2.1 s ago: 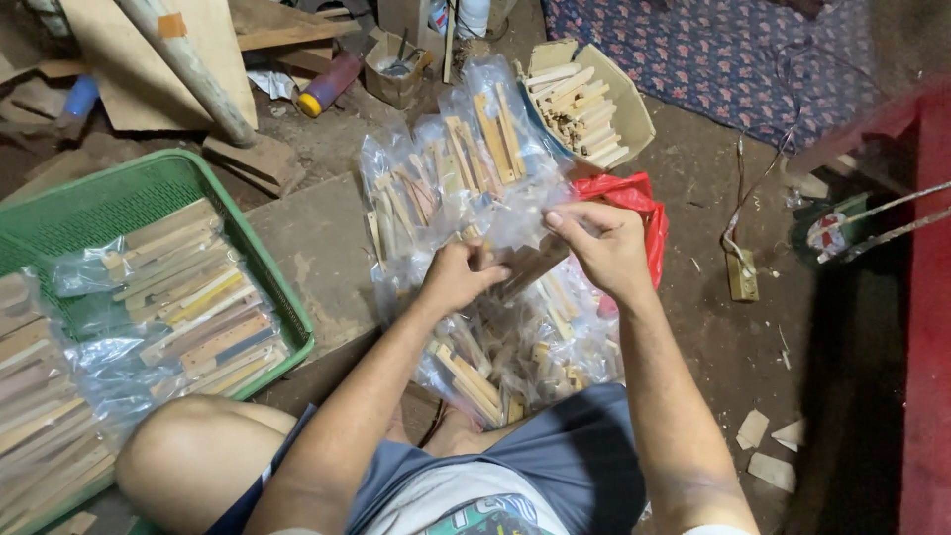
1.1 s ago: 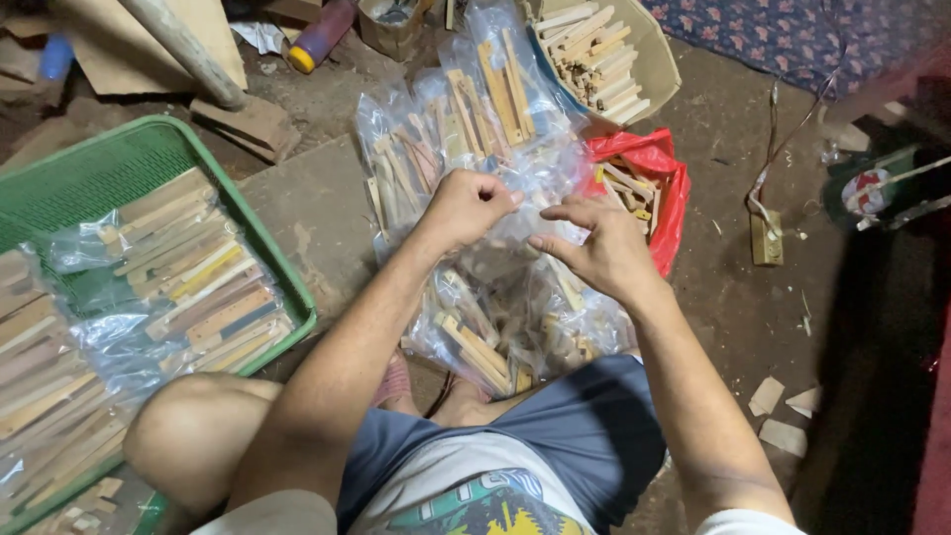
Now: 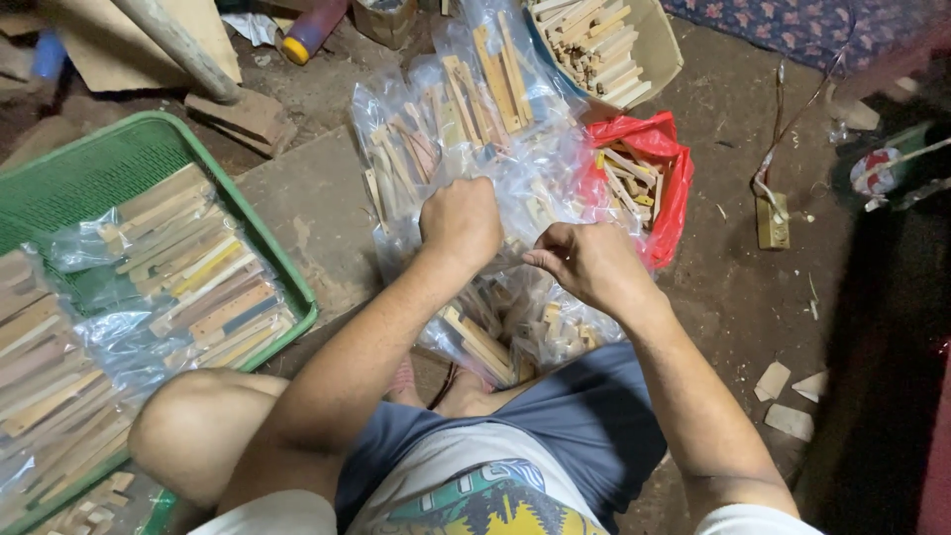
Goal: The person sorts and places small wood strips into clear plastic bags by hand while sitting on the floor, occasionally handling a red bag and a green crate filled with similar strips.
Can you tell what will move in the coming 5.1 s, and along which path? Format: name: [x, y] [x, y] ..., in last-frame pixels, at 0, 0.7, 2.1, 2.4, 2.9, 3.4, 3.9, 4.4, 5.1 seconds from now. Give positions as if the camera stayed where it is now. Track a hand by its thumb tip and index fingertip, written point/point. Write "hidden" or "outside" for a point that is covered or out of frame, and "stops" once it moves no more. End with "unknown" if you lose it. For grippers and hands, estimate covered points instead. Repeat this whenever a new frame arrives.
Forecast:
clear plastic bag of wood strips: [516, 245] [543, 69] [541, 125] [539, 136] [555, 107] [582, 33] [552, 86] [539, 149] [516, 181]
small wood strip: hidden hidden hidden hidden hidden hidden [682, 51] [572, 109] hidden
left hand: [485, 215]/[481, 213] [510, 62]/[515, 76] [578, 63]/[576, 78] [571, 83]/[577, 90] [551, 76]/[558, 76] [563, 61]/[572, 59] [548, 63]/[553, 69] [560, 83]/[569, 85] [557, 115]/[537, 55]
right hand: [529, 261]/[543, 260] [622, 42]/[611, 72] [616, 93]/[637, 64] [574, 117]/[583, 106] [692, 31]/[691, 33] [591, 70]/[608, 79] [740, 55]/[736, 56] [562, 129]/[564, 122] [553, 142]/[555, 147]

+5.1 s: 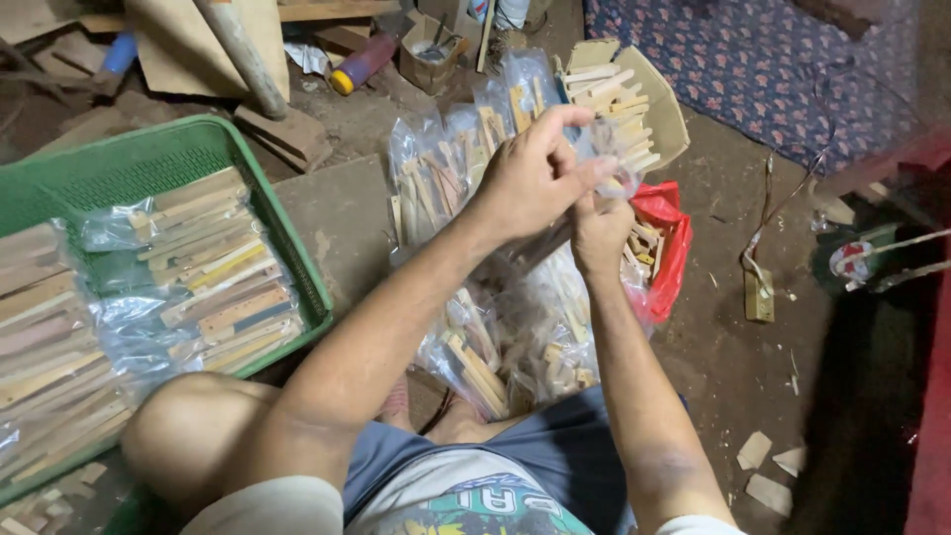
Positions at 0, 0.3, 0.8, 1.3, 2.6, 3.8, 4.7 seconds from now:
clear plastic bag of wood strips: [565, 215] [515, 205] [449, 176] [389, 211] [172, 331] [215, 268] [215, 268]
left hand: [602, 168]/[589, 120] [498, 277]/[491, 256] [453, 258]/[425, 243] [381, 239]/[368, 233] [62, 338]/[78, 343] [359, 288]/[403, 293] [495, 296]/[503, 305]
right hand: [583, 196]/[584, 201] [550, 145]/[538, 158] [460, 235]/[450, 230] [436, 267]/[432, 241] [237, 306]/[248, 303] [339, 319]/[347, 266] [592, 278]/[599, 272]

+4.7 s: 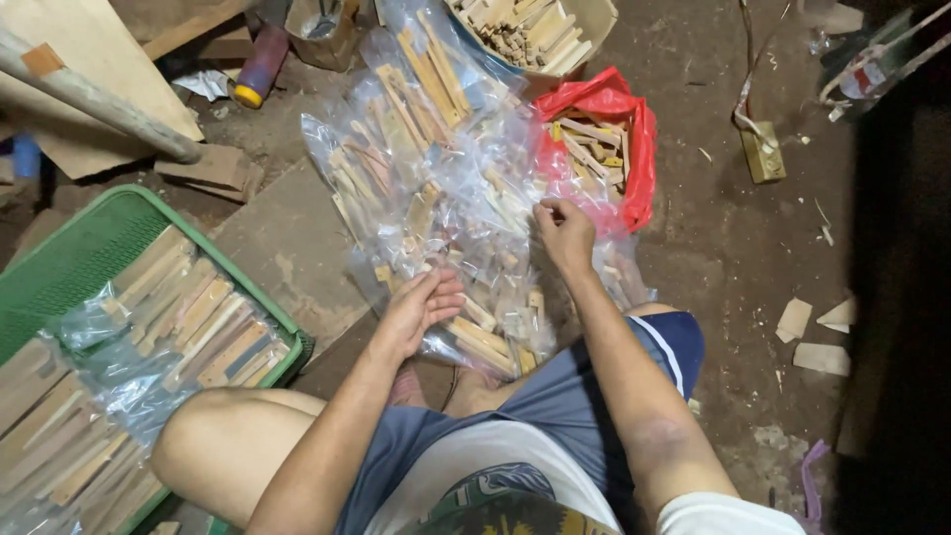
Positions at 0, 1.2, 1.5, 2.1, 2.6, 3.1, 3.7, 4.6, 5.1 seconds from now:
clear plastic bag of wood strips: [513, 215] [479, 247] [469, 260] [471, 242] [470, 220] [479, 193] [481, 199] [493, 197] [498, 184]
left hand: [434, 270]/[451, 273] [475, 235]/[468, 231] [453, 235]/[446, 236] [453, 225]/[447, 227] [453, 188]/[449, 193] [472, 159]/[474, 165] [481, 161]/[472, 177] [478, 169]/[478, 175] [490, 157]/[495, 156]
right hand: [538, 213]/[544, 204] [487, 202]/[499, 219] [487, 225]/[487, 221] [498, 223]/[485, 194] [603, 154]/[600, 159] [578, 185]/[588, 187] [671, 186]/[684, 173] [639, 93]/[638, 94] [598, 180]/[604, 179]

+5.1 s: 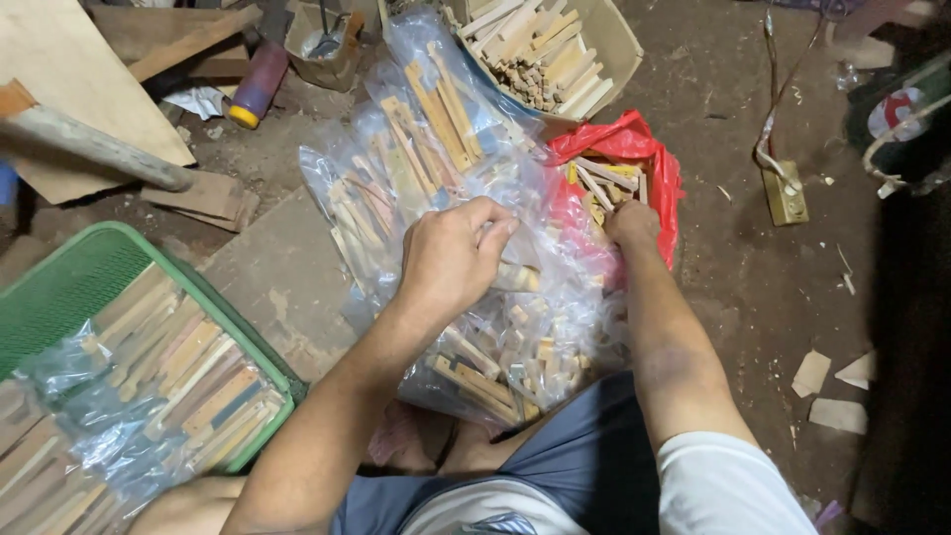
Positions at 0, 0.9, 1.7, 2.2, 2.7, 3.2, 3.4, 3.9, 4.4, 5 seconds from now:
clear plastic bag of wood strips: [513, 260] [498, 278] [502, 262] [475, 258] [459, 235] [444, 252] [446, 275] [458, 293] [472, 313] [475, 152]
left hand: [506, 232]/[511, 228] [489, 230]/[488, 243] [495, 229]/[498, 228] [492, 323]/[440, 230] [462, 282]/[454, 252] [426, 265]/[421, 245] [427, 276]/[426, 259] [430, 296]/[439, 287] [452, 296]/[446, 299] [433, 109]/[426, 133]
right hand: [610, 215]/[616, 213] [599, 292]/[604, 280] [553, 264]/[572, 221] [495, 232]/[490, 245] [471, 312]/[477, 255] [477, 283]/[480, 271] [516, 227]/[531, 153] [484, 311]/[517, 293] [488, 338]/[503, 325] [572, 113]/[569, 118]

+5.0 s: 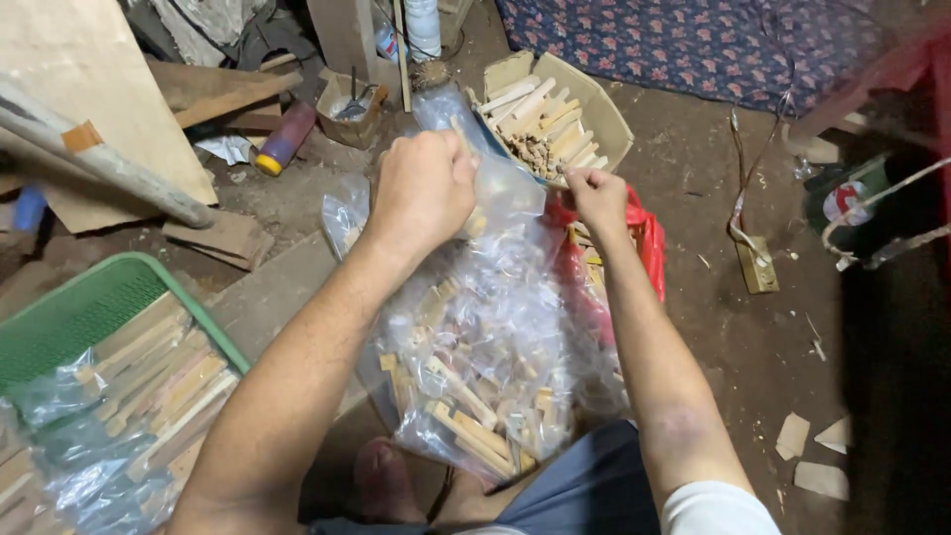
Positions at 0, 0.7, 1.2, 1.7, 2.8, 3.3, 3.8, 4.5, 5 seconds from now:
clear plastic bag of wood strips: [498, 201] [481, 179] [482, 222] [482, 202] [478, 183] [504, 242] [521, 322] [501, 329] [507, 332]
small wood strip: hidden [551, 121] [489, 192] hidden hidden hidden hidden hidden hidden
small wood strip with holes: hidden hidden hidden hidden [592, 106] [555, 210] hidden hidden hidden
left hand: [466, 165]/[457, 183] [463, 142]/[469, 151] [475, 166]/[480, 173] [465, 158]/[469, 166] [461, 140]/[469, 143] [509, 169]/[518, 172] [534, 265]/[542, 270] [502, 278]/[506, 276] [497, 307]/[502, 292]
right hand: [569, 176]/[567, 180] [563, 141]/[566, 148] [500, 198]/[497, 187] [523, 168]/[515, 159] [588, 147]/[598, 148] [606, 242]/[615, 229] [563, 309]/[572, 300] [518, 333]/[523, 292] [550, 353]/[558, 340]

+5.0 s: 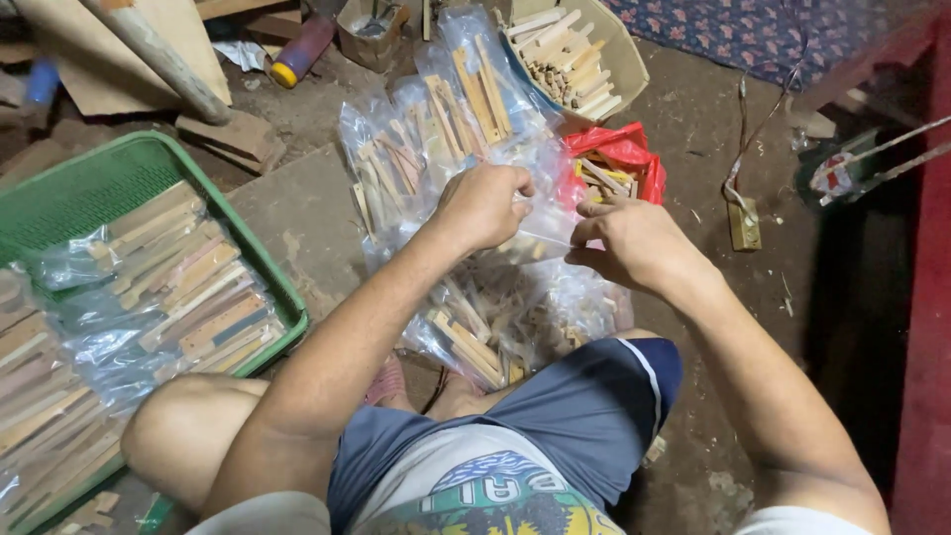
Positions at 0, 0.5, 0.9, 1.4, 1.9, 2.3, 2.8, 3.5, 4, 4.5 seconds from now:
clear plastic bag of wood strips: [532, 238] [543, 203] [595, 138] [525, 145] [454, 211] [380, 241] [188, 301] [177, 306] [203, 295] [203, 295]
left hand: [526, 211]/[531, 201] [522, 220]/[501, 146] [545, 197]/[552, 180] [515, 206]/[506, 194] [436, 211]/[431, 210] [269, 211]/[278, 215] [23, 340]/[28, 342] [131, 325]/[113, 317] [393, 248]/[405, 248] [451, 247]/[455, 248]
right hand: [571, 259]/[579, 250] [587, 206]/[603, 197] [698, 56]/[722, 27] [513, 228]/[530, 230] [495, 278]/[488, 256] [423, 270]/[415, 269] [215, 275]/[237, 271] [210, 301]/[220, 267] [486, 264]/[484, 262] [531, 96]/[544, 90]

